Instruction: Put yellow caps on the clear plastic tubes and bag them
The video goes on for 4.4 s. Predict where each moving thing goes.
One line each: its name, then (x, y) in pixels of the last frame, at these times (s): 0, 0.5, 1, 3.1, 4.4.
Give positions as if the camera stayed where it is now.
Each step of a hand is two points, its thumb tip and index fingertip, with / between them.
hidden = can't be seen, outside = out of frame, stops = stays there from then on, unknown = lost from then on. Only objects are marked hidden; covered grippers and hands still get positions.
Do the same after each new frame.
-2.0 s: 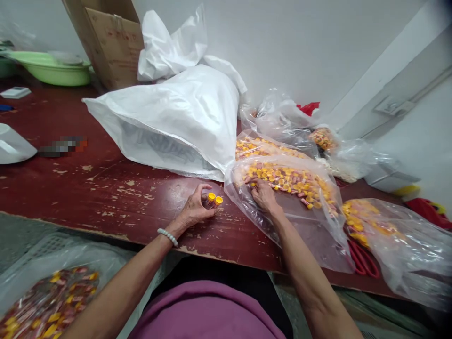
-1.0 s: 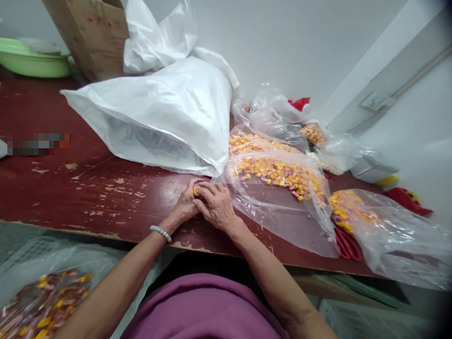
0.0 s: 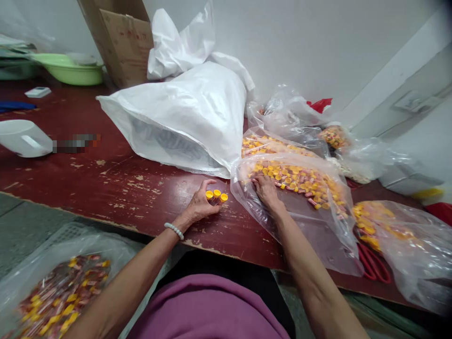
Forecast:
bunch of clear plastic tubes: (215, 199) (215, 197) (214, 197) (38, 287) hidden
left hand: (223, 205)/(217, 184) (223, 205)/(218, 183) (223, 205)/(217, 183) (60, 266)/(29, 268) (191, 141)/(185, 141)
right hand: (257, 180)/(254, 180) (218, 199)/(214, 193) (226, 208)/(214, 199) (192, 225)/(187, 217) (213, 148)/(218, 142)

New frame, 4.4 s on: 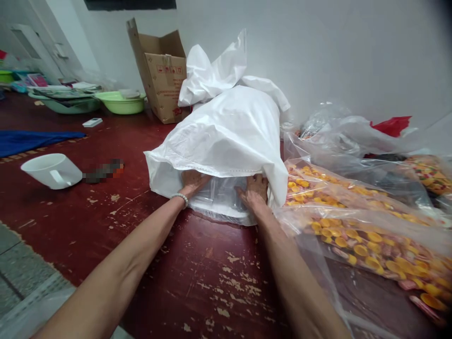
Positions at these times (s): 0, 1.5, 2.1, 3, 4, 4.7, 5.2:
bunch of clear plastic tubes: hidden hidden hidden hidden (175, 274) (157, 263) (219, 301)
left hand: (212, 175)/(206, 173) (205, 238)/(203, 213) (192, 264)/(193, 232) (191, 270)/(188, 230) (160, 267)/(162, 233) (160, 277)/(162, 243) outside/(224, 273)
right hand: (239, 185)/(245, 178) (265, 267)/(262, 254) (215, 299)/(219, 277) (229, 265)/(221, 250) (194, 281)/(184, 265) (204, 298)/(197, 284) (205, 313)/(222, 273)

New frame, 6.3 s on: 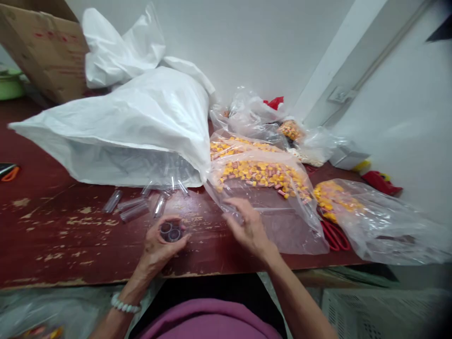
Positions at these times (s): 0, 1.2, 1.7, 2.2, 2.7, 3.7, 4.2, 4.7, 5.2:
yellow cap: hidden hidden hidden (258, 186) (191, 217) (191, 227) stops
yellow cap: hidden hidden hidden hidden hidden hidden (271, 205) (189, 217) (179, 227)

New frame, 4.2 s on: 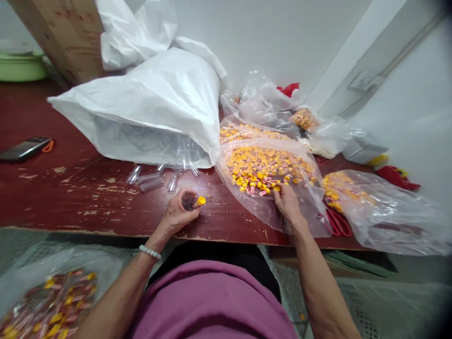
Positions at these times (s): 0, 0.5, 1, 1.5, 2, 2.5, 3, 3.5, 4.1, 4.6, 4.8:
bunch of clear plastic tubes: (191, 201) (191, 201) (189, 202) (192, 201) (190, 200) (190, 202) (194, 201) (191, 198) (191, 200) (177, 217) (150, 239)
yellow cap: (277, 189) (201, 188) (191, 196) (194, 197) (194, 197) (193, 197) (194, 195) (194, 195) (194, 195) hidden hidden
yellow cap: hidden hidden hidden (260, 185) (192, 195) (193, 206) (194, 204) (193, 204) (193, 204) hidden hidden
yellow cap: hidden hidden hidden hidden hidden hidden (252, 181) (188, 192) (186, 199) hidden hidden
left hand: (200, 208)/(196, 197) (200, 209)/(196, 196) (199, 208)/(196, 198) (200, 209)/(196, 198) (199, 210)/(196, 197) (199, 207)/(195, 197) (200, 208)/(196, 197) (199, 206)/(195, 197) (199, 207)/(194, 196) (192, 230)/(189, 218) (172, 247)/(166, 234)
right hand: (277, 190)/(275, 185) (200, 194)/(197, 184) (203, 202)/(197, 193) (262, 191)/(261, 190) (190, 207)/(186, 203) (204, 207)/(200, 200) (253, 184)/(250, 181) (188, 197)/(187, 193) (190, 209)/(192, 186) (174, 240)/(162, 218) (158, 262)/(145, 231)

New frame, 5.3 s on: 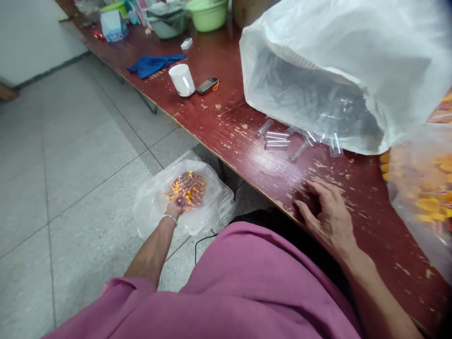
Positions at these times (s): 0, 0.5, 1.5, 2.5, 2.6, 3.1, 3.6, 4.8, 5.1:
bunch of clear plastic tubes: (278, 140) (278, 140) (284, 151) (285, 148) (284, 146) (301, 160) (299, 161) (319, 181) (318, 181)
yellow cap: hidden hidden hidden hidden hidden hidden outside (360, 179) (350, 180)
right hand: (301, 200)/(307, 180) (320, 188)/(319, 172) (321, 161)/(322, 151) (345, 148)/(351, 140) (349, 151)/(351, 142) (319, 170)/(320, 152) outside (357, 192)/(351, 181) outside

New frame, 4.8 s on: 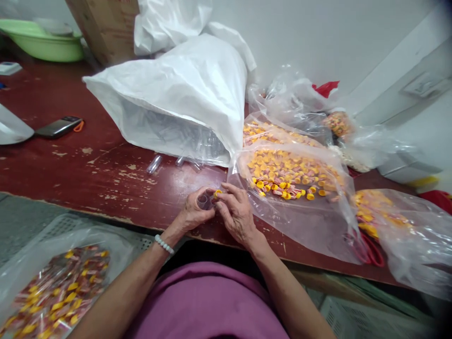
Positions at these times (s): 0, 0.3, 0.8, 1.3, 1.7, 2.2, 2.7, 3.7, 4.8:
yellow cap: hidden hidden (267, 185) (215, 201) (213, 199) (213, 200) (215, 203) (215, 202) (213, 197)
yellow cap: hidden hidden hidden hidden hidden (274, 186) (213, 192) (212, 192) (210, 189)
yellow cap: hidden hidden hidden hidden hidden hidden hidden (279, 188) (203, 195)
right hand: (219, 203)/(215, 196) (253, 190)/(249, 184) (260, 187)/(259, 183) (226, 204)/(218, 194) (254, 198)/(244, 189) (273, 191)/(271, 187) (222, 196)/(213, 185) (282, 193)/(280, 189) (214, 218)/(216, 188)

